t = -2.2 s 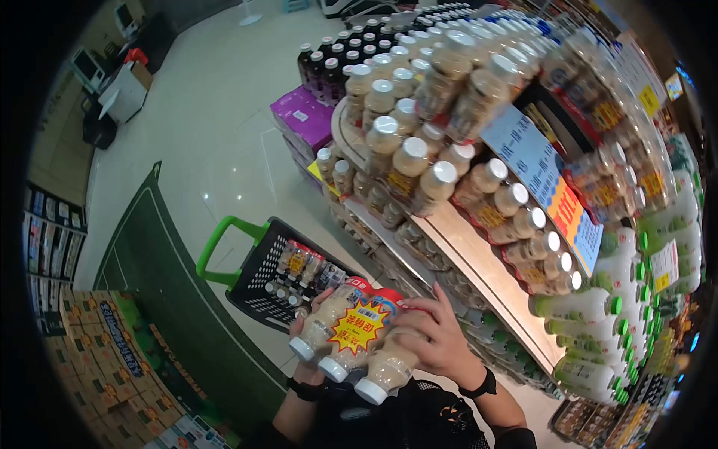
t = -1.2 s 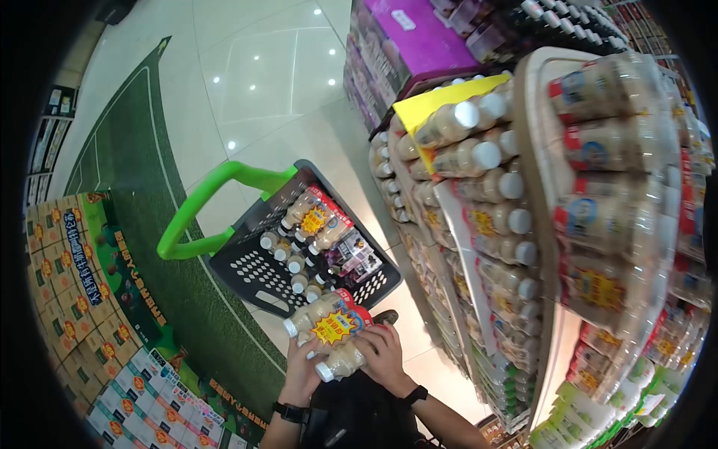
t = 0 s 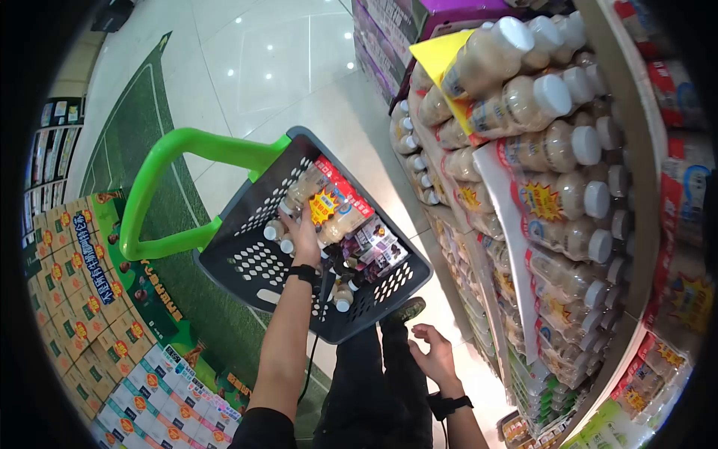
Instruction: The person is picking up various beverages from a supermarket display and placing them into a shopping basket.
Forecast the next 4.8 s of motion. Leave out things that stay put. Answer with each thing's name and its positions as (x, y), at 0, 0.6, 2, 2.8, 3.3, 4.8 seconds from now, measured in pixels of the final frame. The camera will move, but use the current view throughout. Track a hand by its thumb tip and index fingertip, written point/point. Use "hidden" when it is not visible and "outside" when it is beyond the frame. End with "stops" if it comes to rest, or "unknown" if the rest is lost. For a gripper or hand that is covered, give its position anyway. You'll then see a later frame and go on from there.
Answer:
left hand: (305, 202)/(282, 202) (418, 331)/(411, 311) unknown
right hand: (412, 339)/(418, 326) (572, 416)/(582, 405) outside outside unknown

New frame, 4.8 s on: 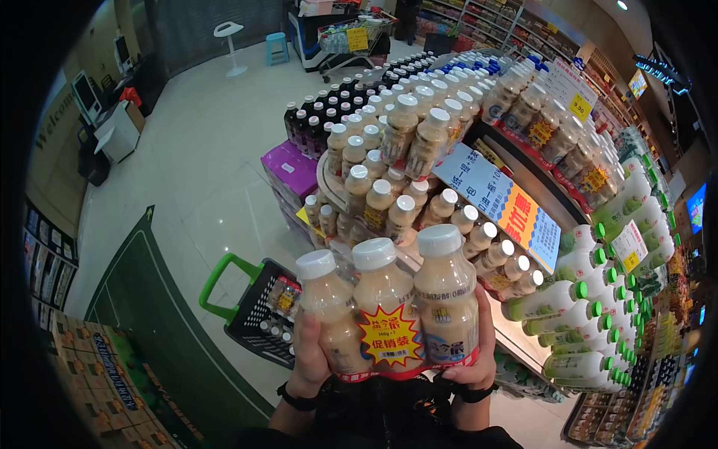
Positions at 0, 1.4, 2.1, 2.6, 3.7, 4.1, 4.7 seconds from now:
three-pack of beige yogurt drink bottles: (388, 312) (325, 269) (332, 287) (329, 301) (355, 318) (348, 325) (305, 340)
left hand: (302, 309)/(334, 279) (251, 297)/(313, 250) (243, 254)/(305, 232) (255, 285)/(286, 257) (286, 313)/(314, 301) (319, 331)/(325, 324) (299, 344)/(287, 340)
right hand: (442, 373)/(469, 276) (323, 344)/(299, 309) (391, 306)/(384, 260) (365, 355)/(375, 270) (388, 345)/(401, 305) (360, 338)/(374, 310) (376, 365)/(378, 355)

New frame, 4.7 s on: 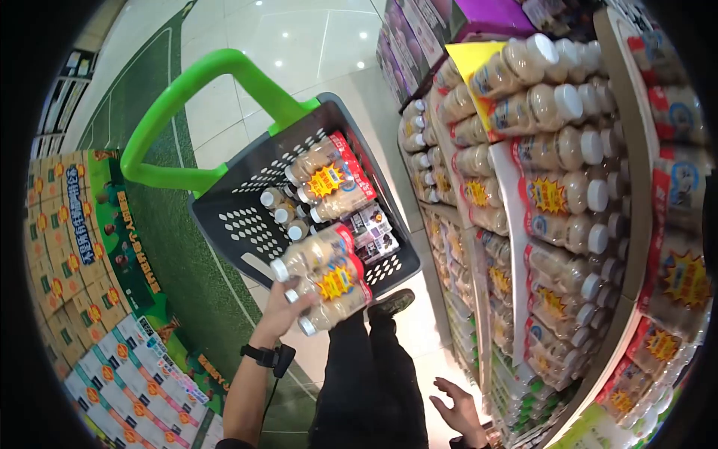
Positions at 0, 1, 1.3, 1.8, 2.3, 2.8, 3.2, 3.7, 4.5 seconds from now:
three-pack of beige yogurt drink bottles: (325, 281) (321, 181) (328, 176) (328, 173) (330, 164) stops
left hand: (312, 295)/(292, 266) (283, 170)/(288, 171) (287, 161)/(297, 161) (312, 184)/(306, 181) (377, 322)/(372, 308) (352, 408)/(347, 399) (360, 409)/(349, 397) (378, 367)/(372, 360) (353, 308)/(347, 302)
right hand: (430, 396)/(440, 376) (421, 383)/(431, 365) (426, 387)/(435, 370) (444, 394)/(453, 376) (488, 419)/(499, 403) outside/(567, 446) outside/(584, 444) outside/(592, 447) (608, 431)/(613, 421)

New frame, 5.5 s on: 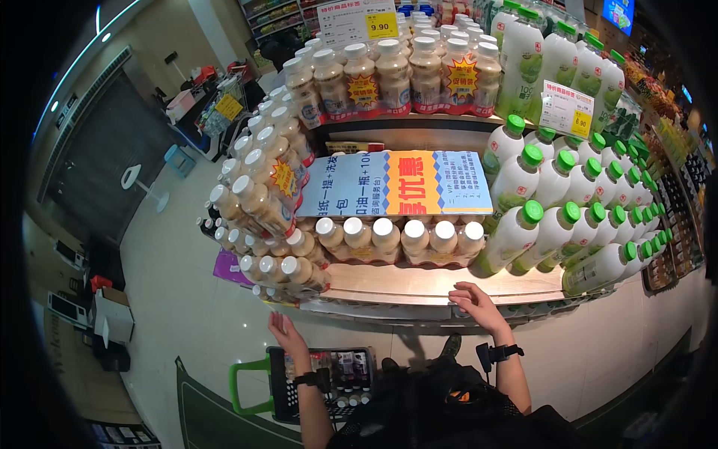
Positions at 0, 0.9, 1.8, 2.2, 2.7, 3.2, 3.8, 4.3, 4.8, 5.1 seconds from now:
three-pack of beige yogurt drink bottles: (277, 275) (280, 274) (306, 330) (330, 372) (459, 382) (485, 381) (505, 370) (465, 408) (438, 404) (461, 388)
left hand: (268, 307)/(256, 303) (279, 284)/(269, 270) (276, 327)/(283, 315) (262, 368)/(293, 352) (372, 428)/(373, 387) (471, 426)/(393, 401) (461, 397)/(413, 370) (458, 438)/(409, 396) (454, 424)/(422, 368) (427, 437)/(409, 375)
right hand: (454, 300)/(454, 286) (387, 315)/(390, 295) (325, 325)/(330, 302) (386, 388)/(362, 333) (520, 385)/(478, 329) (546, 381)/(513, 319) (541, 405)/(547, 330) (512, 441)/(522, 425) (528, 395)/(520, 336) (500, 405)/(490, 341)

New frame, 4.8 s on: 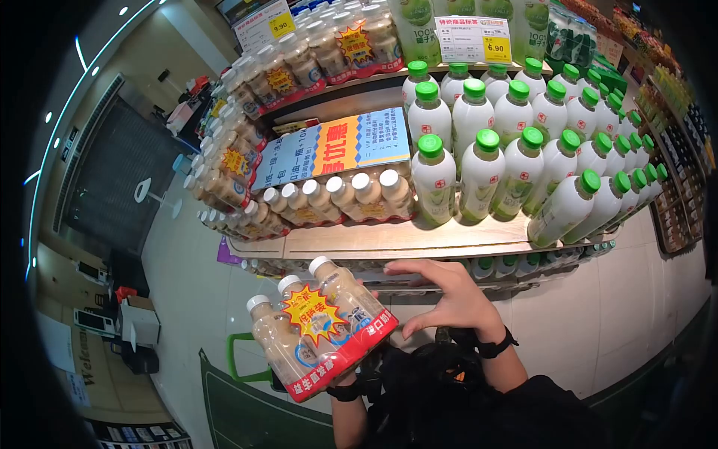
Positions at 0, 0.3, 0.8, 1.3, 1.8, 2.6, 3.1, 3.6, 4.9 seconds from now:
three-pack of beige yogurt drink bottles: (320, 328) (330, 310) (319, 311) (333, 326) (329, 351) (328, 367) (323, 345) (340, 343) (337, 338)
left hand: (325, 348)/(322, 297) (299, 354)/(306, 301) (274, 375)/(285, 320) (301, 366)/(298, 323) (285, 362)/(307, 330) (325, 372)/(328, 370) (326, 354)/(325, 353) (334, 349)/(338, 350) (377, 398)/(382, 401)
right hand: (397, 330)/(385, 260) (379, 340)/(359, 265) (381, 336)/(362, 257) (379, 348)/(361, 271) (380, 362)/(357, 303) (344, 362)/(332, 361) (334, 342)/(323, 338) (359, 343)/(359, 338) (458, 332)/(457, 321)

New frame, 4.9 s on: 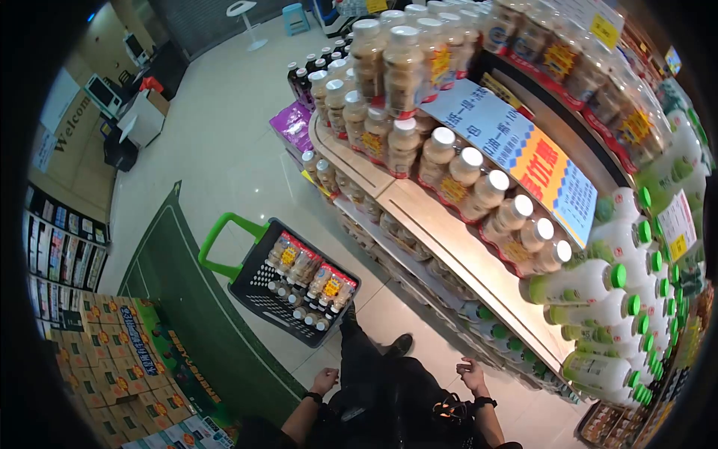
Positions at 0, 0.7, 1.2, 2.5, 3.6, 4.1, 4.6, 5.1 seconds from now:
left hand: (337, 369)/(337, 372) (355, 348)/(353, 347) (351, 351)/(349, 352) (340, 300)/(339, 302) (329, 289)/(332, 292) (326, 284)/(325, 284) (487, 174)/(502, 147) (518, 187)/(534, 157)
right hand: (458, 367)/(462, 356) (540, 344)/(543, 338) (551, 331)/(556, 326) (647, 334)/(662, 336) (633, 340)/(644, 347) (631, 337)/(649, 346) (565, 391)/(569, 399) (581, 311)/(588, 307)

